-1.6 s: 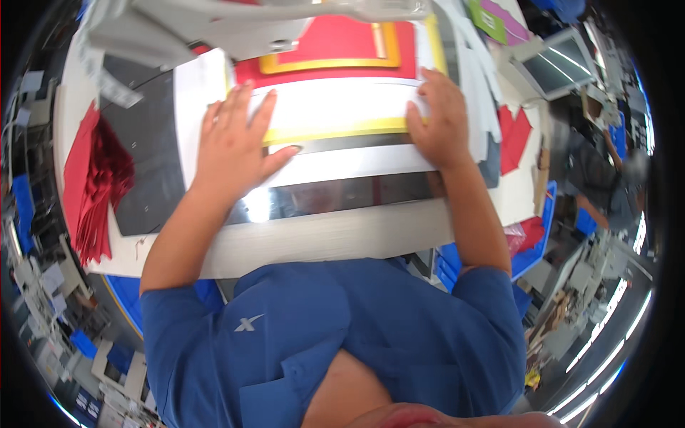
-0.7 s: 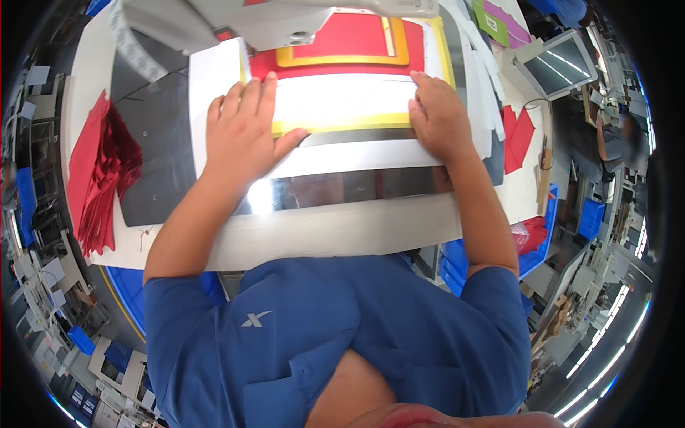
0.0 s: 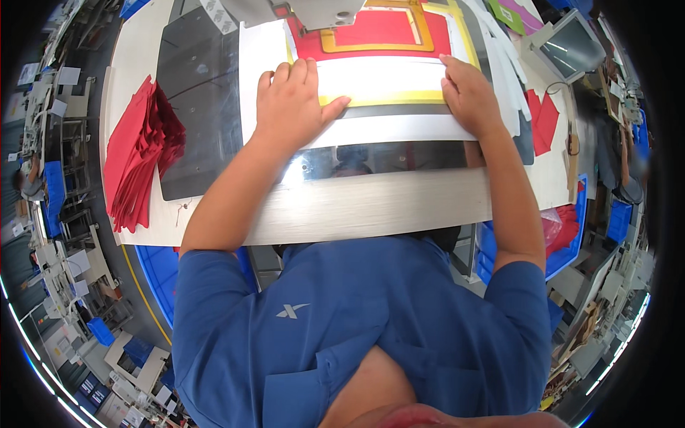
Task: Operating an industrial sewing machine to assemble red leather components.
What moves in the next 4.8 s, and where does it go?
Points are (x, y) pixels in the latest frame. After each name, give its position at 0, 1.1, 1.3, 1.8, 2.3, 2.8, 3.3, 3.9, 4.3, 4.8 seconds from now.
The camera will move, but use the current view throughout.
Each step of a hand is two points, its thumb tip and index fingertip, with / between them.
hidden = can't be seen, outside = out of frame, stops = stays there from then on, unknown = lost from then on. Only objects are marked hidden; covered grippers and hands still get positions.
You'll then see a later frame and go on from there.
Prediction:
small red piece with white label: (546, 121) (546, 117) (547, 119) (375, 109) (345, 114) (348, 121) (380, 130) (386, 126) (394, 140) (398, 110)
left hand: (340, 100)/(308, 63) (306, 91)/(294, 52) (308, 95)/(295, 58) (364, 92)/(392, 102) (336, 92)/(367, 92) (316, 87)/(363, 84) (379, 166)/(384, 108) (345, 138)/(343, 131) (377, 142)/(379, 116) (364, 115)/(360, 114)
right hand: (446, 79)/(446, 65) (531, 132)/(536, 128) (534, 129)/(537, 131) (392, 172)/(391, 162) (397, 141)/(395, 155) (400, 174)/(407, 181) (401, 135)/(397, 138) (424, 115)/(416, 114) (419, 126)/(407, 122) (410, 111)/(402, 100)

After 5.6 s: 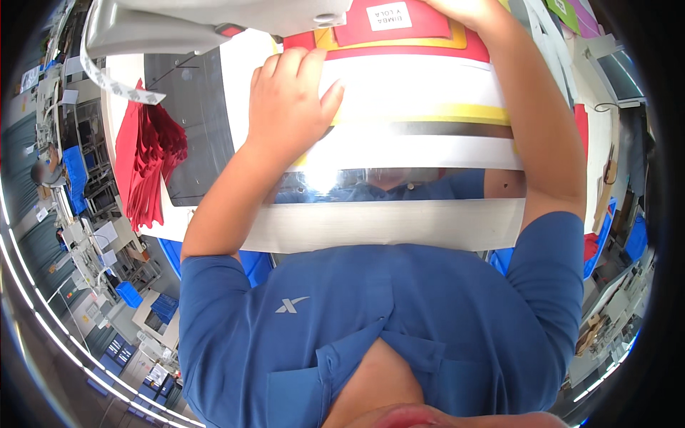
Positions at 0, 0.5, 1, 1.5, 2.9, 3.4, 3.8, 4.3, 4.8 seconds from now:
small red piece with white label: (391, 19) (385, 18) (376, 20) (369, 19) (364, 24) (357, 35) (360, 32) (364, 27) (369, 21)
left hand: (335, 88)/(322, 51) (346, 85)/(333, 41) (337, 81)/(325, 38) (335, 82)/(328, 42) (338, 87)/(332, 43) (426, 115)/(405, 49) (419, 117)/(403, 50) (423, 118)/(405, 48) (413, 120)/(409, 50)
right hand: outside outside outside outside outside (377, 24)/outside (355, 39)/(336, 17) (353, 23)/(326, 14) outside

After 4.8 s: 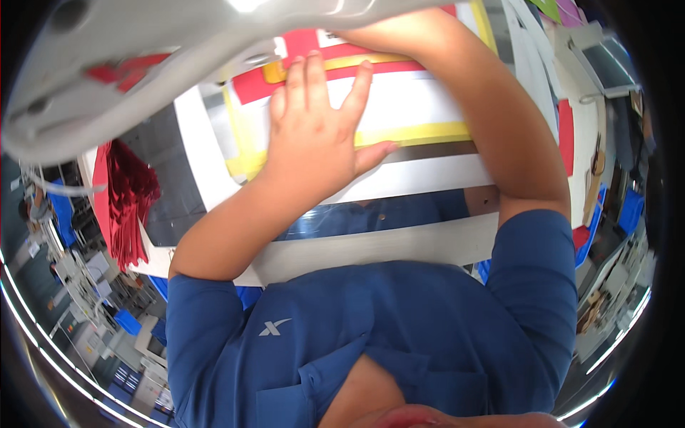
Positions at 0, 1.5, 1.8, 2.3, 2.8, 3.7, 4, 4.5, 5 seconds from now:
small red piece with white label: (316, 42) hidden hidden (322, 64) (332, 73) (390, 95) (384, 102) (377, 86) (376, 76)
left hand: (379, 141)/(367, 65) (391, 139)/(371, 59) (392, 147)/(376, 65) (390, 186)/(385, 109) (388, 195)/(386, 121) (351, 144)/(349, 74) (357, 145)/(353, 74) (368, 101)/(371, 52) (360, 85)/(379, 45)
right hand: outside (329, 55)/(303, 54) (336, 37)/(315, 33) (341, 37)/(318, 28) (336, 45)/(307, 38) (408, 80)/(403, 48) (399, 101)/(397, 63) (395, 92)/(398, 53) (402, 100)/(397, 72)

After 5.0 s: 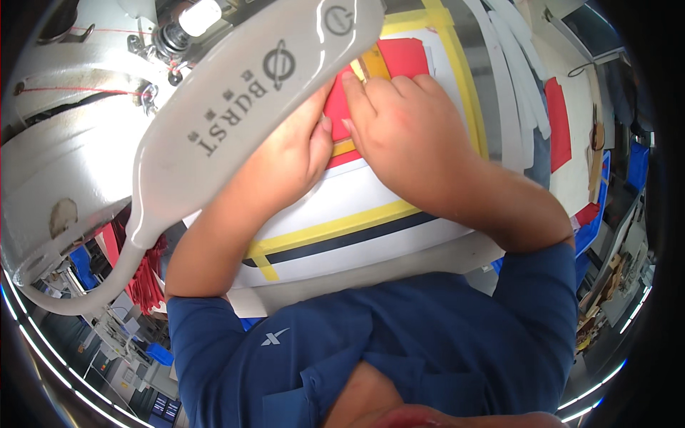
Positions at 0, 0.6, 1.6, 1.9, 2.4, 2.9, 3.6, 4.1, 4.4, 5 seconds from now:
small red piece with white label: (338, 107) (342, 106) (320, 106) (320, 107) (303, 114) (267, 128) (237, 142) (250, 145) (252, 136) (253, 135)
left hand: (324, 120)/(335, 74) (337, 114)/(346, 68) (331, 165)/(302, 109) (330, 164)/(299, 111) (315, 168)/(284, 116) (284, 177)/(247, 131) (257, 184)/(226, 132) (272, 158)/(252, 105) (256, 148)/(252, 106) (261, 147)/(256, 106)
right hand: (371, 126)/(360, 97) (371, 130)/(361, 103) (367, 104)/(363, 65) (365, 103)/(353, 63) (342, 112)/(340, 74) (308, 121)/(304, 85) (293, 137)/(271, 99) (299, 153)/(289, 137) (308, 148)/(299, 148) (322, 160)/(311, 160)

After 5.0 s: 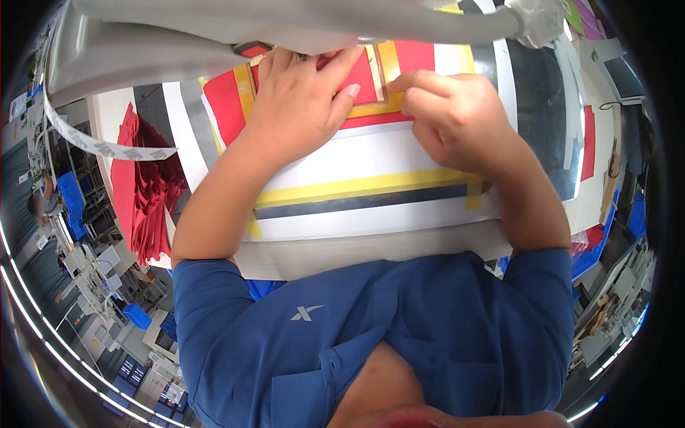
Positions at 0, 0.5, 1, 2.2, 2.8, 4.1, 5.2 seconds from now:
small red piece with white label: (348, 75) (346, 79) (342, 78) (325, 25) (320, 31) outside hidden
large red panel: (369, 119) (369, 119) (369, 119) (369, 119) (369, 119) (406, 34) (229, 138)
left hand: (351, 89)/(360, 49) (334, 93)/(349, 56) (324, 89)/(344, 60) (304, 36)/(316, 16) (304, 47)/(316, 24) (279, 12)/outside (188, 105)/(192, 85)
right hand: (420, 113)/(413, 108) (404, 135)/(392, 124) (396, 134)/(389, 124) (384, 92)/(378, 80) (382, 112)/(372, 90) (365, 131)/(363, 132) (378, 122)/(370, 115)

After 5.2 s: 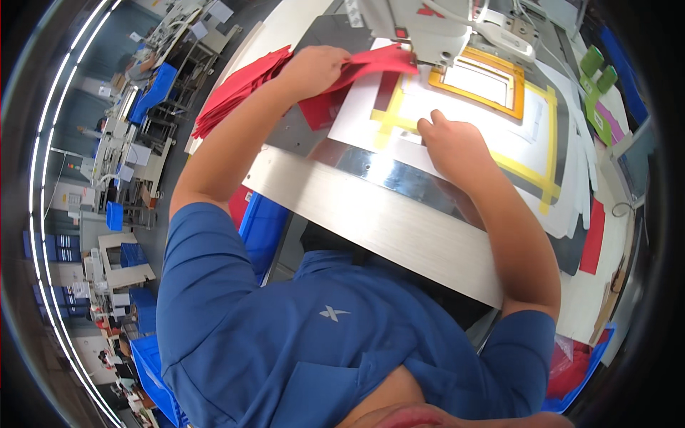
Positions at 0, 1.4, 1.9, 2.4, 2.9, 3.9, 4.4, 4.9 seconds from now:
large red panel: (359, 73) (231, 230) hidden hidden hidden hidden hidden hidden
white strip: hidden hidden (593, 163) (596, 157) (601, 163) (469, 119) (469, 117) (482, 97)
left hand: (337, 61)/(346, 55) (278, 164)/(268, 168) (467, 170)/(471, 160) (466, 181)/(461, 168) (464, 180)/(466, 169) (470, 195)/(474, 141) (474, 200)/(493, 147) (473, 185)/(493, 136)
right hand: (435, 141)/(432, 136) (447, 138)/(452, 139) (594, 146)/(600, 151) (599, 145)/(602, 152) (607, 139)/(611, 156) (496, 126)/(503, 128) (500, 122)/(513, 130) (521, 110)/(527, 123)

